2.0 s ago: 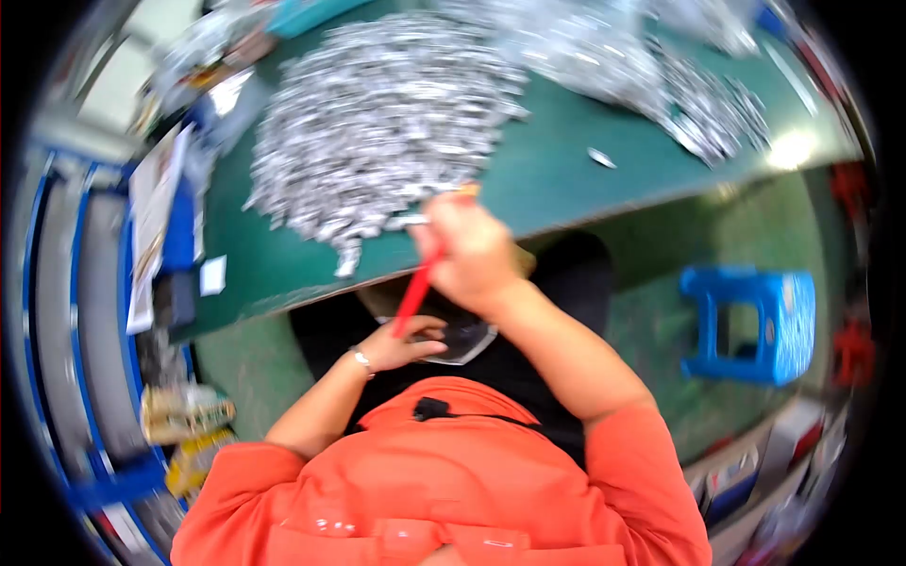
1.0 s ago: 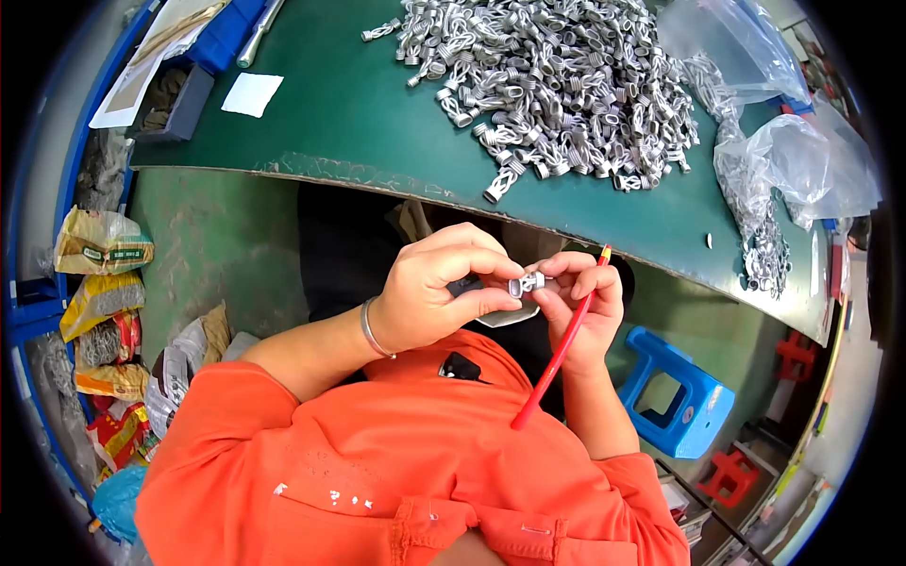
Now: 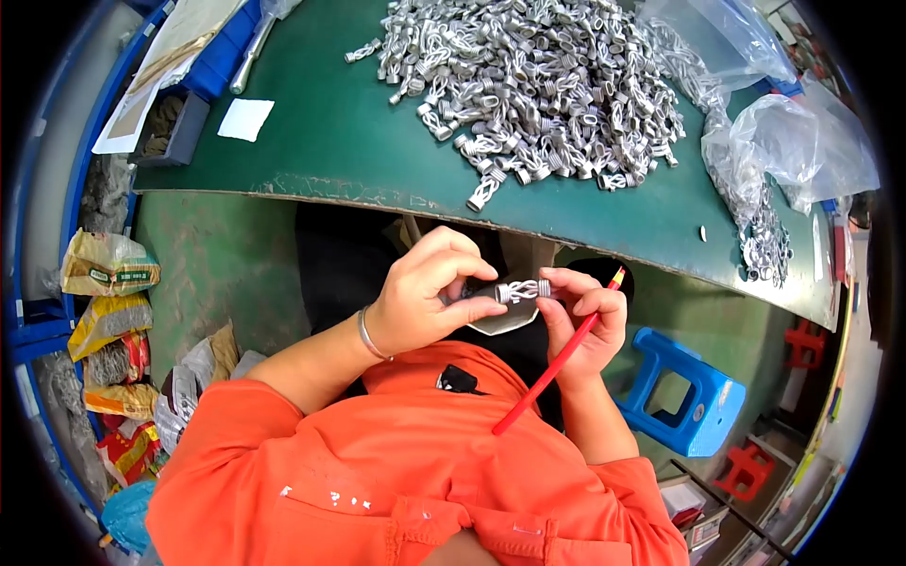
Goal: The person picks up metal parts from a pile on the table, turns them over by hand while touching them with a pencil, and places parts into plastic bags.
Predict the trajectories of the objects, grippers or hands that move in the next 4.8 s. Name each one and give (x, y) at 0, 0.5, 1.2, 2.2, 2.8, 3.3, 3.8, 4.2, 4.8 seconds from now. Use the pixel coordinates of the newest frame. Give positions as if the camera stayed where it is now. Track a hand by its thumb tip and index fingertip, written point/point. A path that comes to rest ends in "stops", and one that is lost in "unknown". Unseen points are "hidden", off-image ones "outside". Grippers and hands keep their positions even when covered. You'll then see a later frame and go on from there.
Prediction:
red pencil: (562, 355) (555, 337) (556, 333) (546, 238) (564, 295) (564, 313) (567, 179) (553, 273) (587, 288)
silver metal part: (486, 190) (492, 225) (523, 278) hidden hidden hidden hidden hidden hidden
silver metal part: hidden hidden hidden (537, 170) (529, 239) (527, 259) hidden hidden hidden
silver metal part: hidden hidden hidden hidden hidden hidden hidden (512, 196) (542, 230)
left hand: (496, 306)/(490, 270) (477, 220)/(476, 215) (508, 297)/(513, 260) (490, 243)/(491, 209) (511, 254)/(518, 232) (505, 277)/(510, 252) (504, 240)/(509, 227) (504, 201)/(508, 178) (519, 245)/(528, 211)
right hand: (532, 302)/(575, 304) (542, 277)/(565, 288) (531, 286)/(566, 282) (545, 191)/(571, 198) (542, 241)/(571, 241) (531, 268)/(574, 273) (557, 150)/(578, 143) (539, 211)/(567, 227) (554, 242)/(594, 232)

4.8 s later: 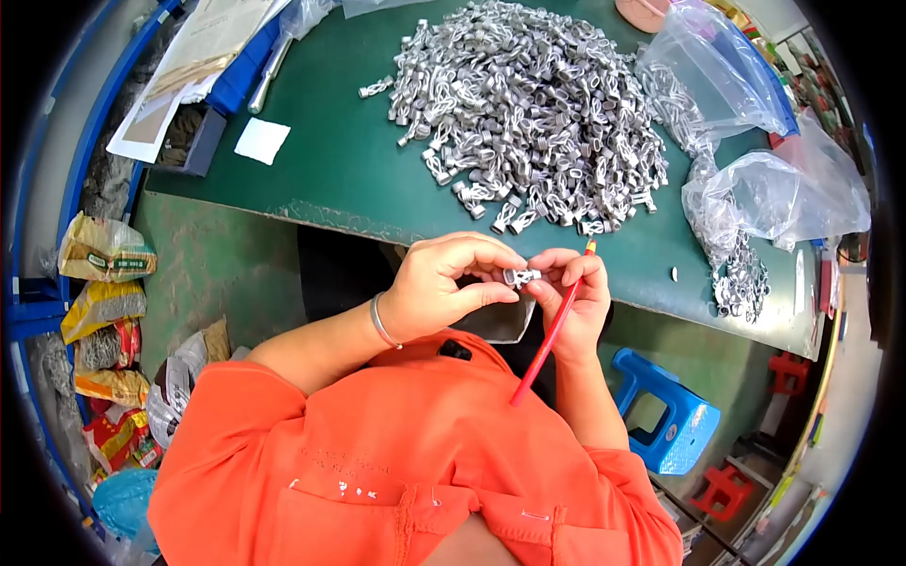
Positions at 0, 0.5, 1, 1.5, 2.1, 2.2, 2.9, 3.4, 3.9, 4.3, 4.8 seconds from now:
red pencil: (555, 325) (548, 309) (540, 289) (552, 319) (550, 334) (551, 321) (546, 304) (544, 269) (538, 267) (548, 311) (554, 314)
silver metal part: (521, 276) (486, 279) hidden hidden hidden hidden hidden hidden hidden hidden hidden
silver metal part: (524, 219) (524, 219) (514, 249) (510, 277) hidden hidden hidden hidden hidden hidden hidden
silver metal part: (505, 215) (505, 215) (505, 215) (505, 215) (505, 215) (505, 210) (518, 257) hidden hidden hidden hidden
silver metal part: hidden hidden (534, 201) (534, 201) (534, 201) (534, 201) (534, 201) (534, 201) (538, 208) (514, 249) (523, 266)
left hand: (500, 288)/(510, 261) (477, 287)/(483, 268) (487, 263)/(495, 240) (495, 284)/(498, 264) (496, 258)/(500, 235) (493, 231)/(500, 215) (505, 260)/(510, 236) (479, 256)/(484, 237) (481, 232)/(487, 211) (501, 246)/(508, 224) (503, 267)/(505, 249)
right hand: (531, 285)/(565, 279) (537, 269)/(561, 272) (524, 253)/(558, 262) (528, 273)/(556, 271) (530, 287)/(562, 292) (537, 272)/(563, 280) (531, 267)/(561, 263) (541, 238)/(561, 242) (537, 234)/(556, 235) (525, 265)/(553, 263) (522, 285)/(581, 282)

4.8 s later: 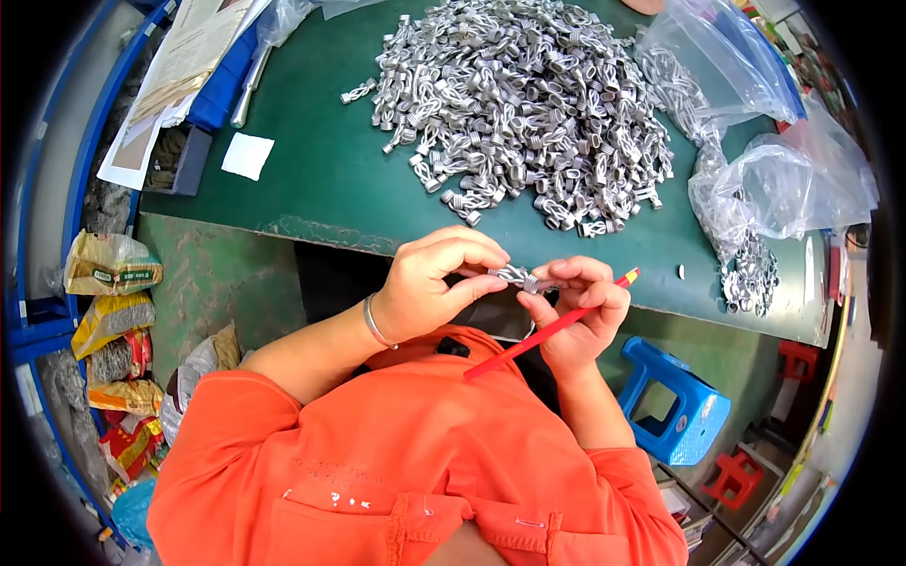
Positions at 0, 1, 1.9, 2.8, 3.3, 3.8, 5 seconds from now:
red pencil: (551, 328) (558, 264) (556, 326) (558, 268) (580, 317) (563, 344) (554, 331)
silver metal part: (552, 212) (556, 211) (522, 274) hidden hidden hidden hidden
silver metal part: hidden hidden hidden hidden (522, 256) (517, 284) hidden
silver metal part: hidden hidden hidden hidden (546, 221) (546, 221) (519, 277)
left hand: (496, 280)/(497, 262) (491, 307)/(495, 291) (496, 292)/(505, 269) (484, 295)/(490, 276) (497, 274)/(504, 244) (501, 294)/(502, 273) (493, 288)/(498, 266)
right hand: (517, 298)/(579, 295) (560, 232)/(583, 239) (534, 284)/(573, 281) (558, 230)/(578, 237) (554, 252)/(578, 258) (538, 296)/(579, 298) (529, 293)/(576, 291)

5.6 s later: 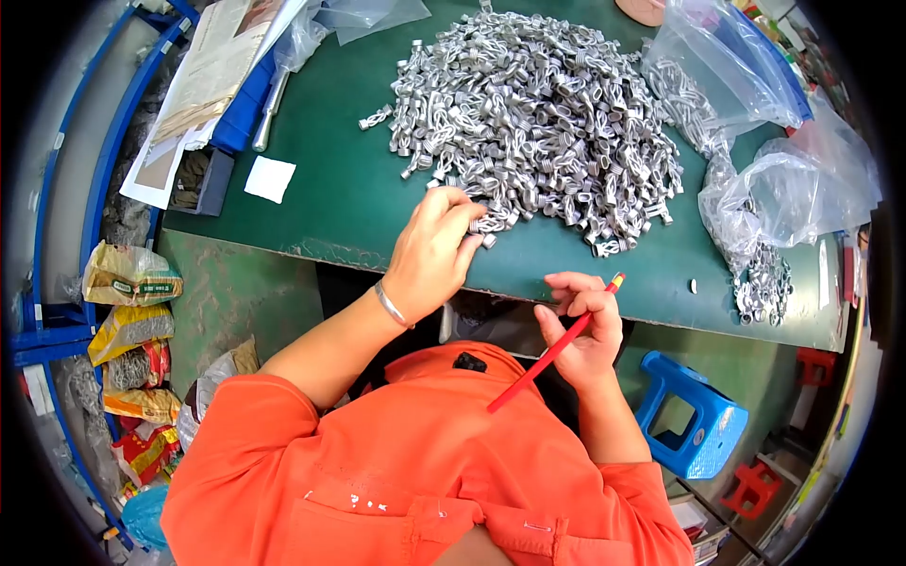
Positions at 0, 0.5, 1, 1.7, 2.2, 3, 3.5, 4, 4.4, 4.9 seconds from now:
red pencil: (558, 345) (551, 321) (561, 343) (522, 306) (555, 333) (573, 342) (558, 340) (542, 329) (554, 349) (543, 338)
silver metal part: (488, 222) (511, 272) (521, 304) hidden hidden hidden hidden hidden hidden hidden
silver metal part: (483, 236) (483, 236) (483, 236) (496, 263) (510, 278) (533, 307) hidden hidden hidden hidden
silver metal part: hidden (441, 198) (441, 198) (441, 198) (441, 198) (442, 204) (471, 244) (511, 285) (521, 307) hidden
left hand: (474, 232)/(481, 215) (497, 278)/(502, 259) (494, 299)/(497, 283) (476, 266)/(478, 257) (494, 287)/(489, 258) (443, 231)/(445, 206) (461, 242)/(467, 228) (492, 296)/(499, 266) (492, 312)/(498, 275) (466, 229)/(465, 217)
right hand: (536, 309)/(572, 311) (544, 270)/(561, 268) (533, 316)/(576, 307) (513, 265)/(534, 266) (532, 290)/(563, 288) (547, 316)/(584, 291) (539, 305)/(567, 300) (524, 293)/(553, 281) (525, 320)/(572, 312) (532, 302)/(556, 307)

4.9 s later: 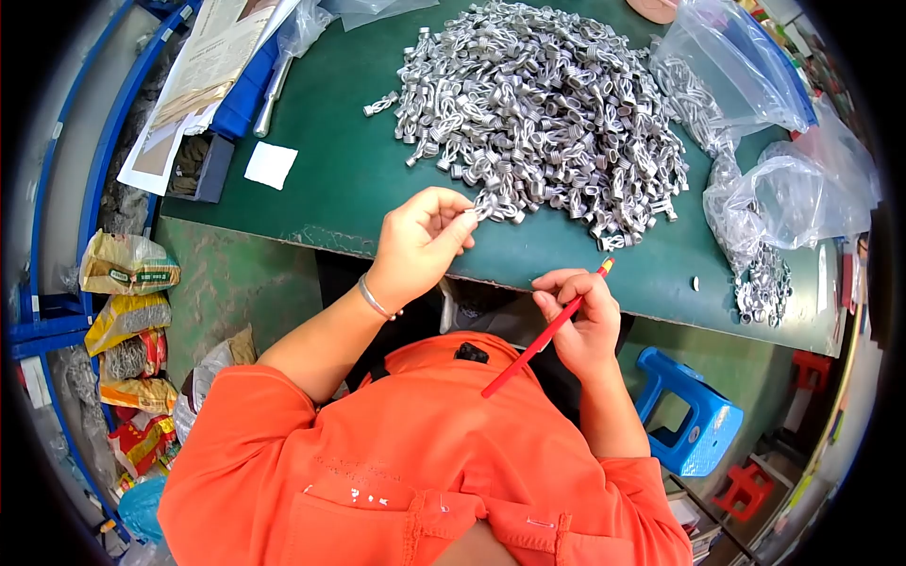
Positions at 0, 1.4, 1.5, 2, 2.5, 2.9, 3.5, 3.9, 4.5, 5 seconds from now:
red pencil: (548, 331) (545, 327) (546, 322) (556, 329) (563, 340) (558, 327) (562, 325) (568, 336) (569, 322) (535, 293)
silver metal part: hidden (479, 208) (485, 228) (519, 282) (514, 300) hidden hidden hidden hidden hidden
silver metal part: hidden hidden hidden (503, 212) (503, 212) (513, 234) (532, 276) (536, 295) hidden hidden
silver metal part: hidden hidden hidden hidden hidden hidden (507, 220) (507, 220) (508, 236) (510, 247)
left hand: (472, 218)/(472, 206) (470, 229)/(472, 206) (471, 242)/(476, 220) (497, 285)/(502, 262) (495, 278)/(497, 253) (493, 241)/(494, 227) (504, 279)/(505, 266) (509, 308)/(505, 290) (493, 228)/(496, 211) (461, 202)/(470, 207)
right hand: (538, 295)/(562, 300) (532, 291)/(556, 293) (537, 281)/(556, 279) (532, 289)/(561, 283) (534, 315)/(569, 304) (546, 280)/(562, 280) (539, 292)/(582, 283) (547, 305)/(590, 301) (558, 281)/(584, 282) (531, 244)/(545, 235)

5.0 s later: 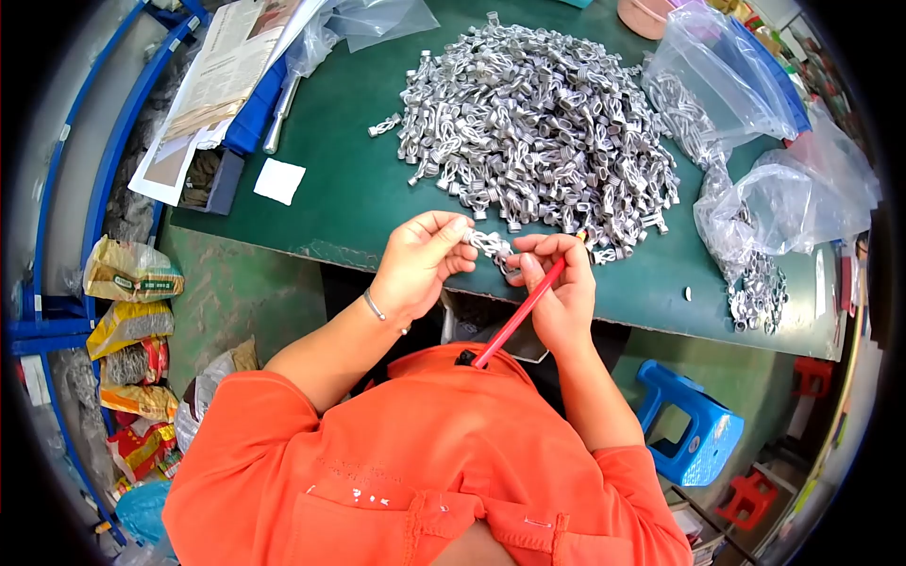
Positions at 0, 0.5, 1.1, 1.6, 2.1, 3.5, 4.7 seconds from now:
red pencil: (528, 304) (545, 328) (545, 332) (543, 335) (544, 338) (543, 305) (547, 350)
silver metal part: (486, 242) (517, 285) hidden hidden hidden hidden hidden
silver metal part: (505, 262) (508, 264) (508, 264) (508, 264) (508, 264) (508, 264) (518, 312)
silver metal part: hidden hidden (498, 254) (514, 288) (518, 294) hidden hidden
left hand: (459, 219)/(468, 224) (497, 294)/(503, 272) (485, 255)/(494, 238) (492, 292)/(493, 275) (497, 296)/(496, 281) (471, 237)/(474, 230) (497, 324)/(499, 305)
right hand: (524, 258)/(538, 250) (531, 298)/(566, 284) (538, 299)/(559, 294) (536, 295)/(560, 293) (536, 300)/(559, 300) (521, 285)/(550, 279) (523, 323)/(565, 320)

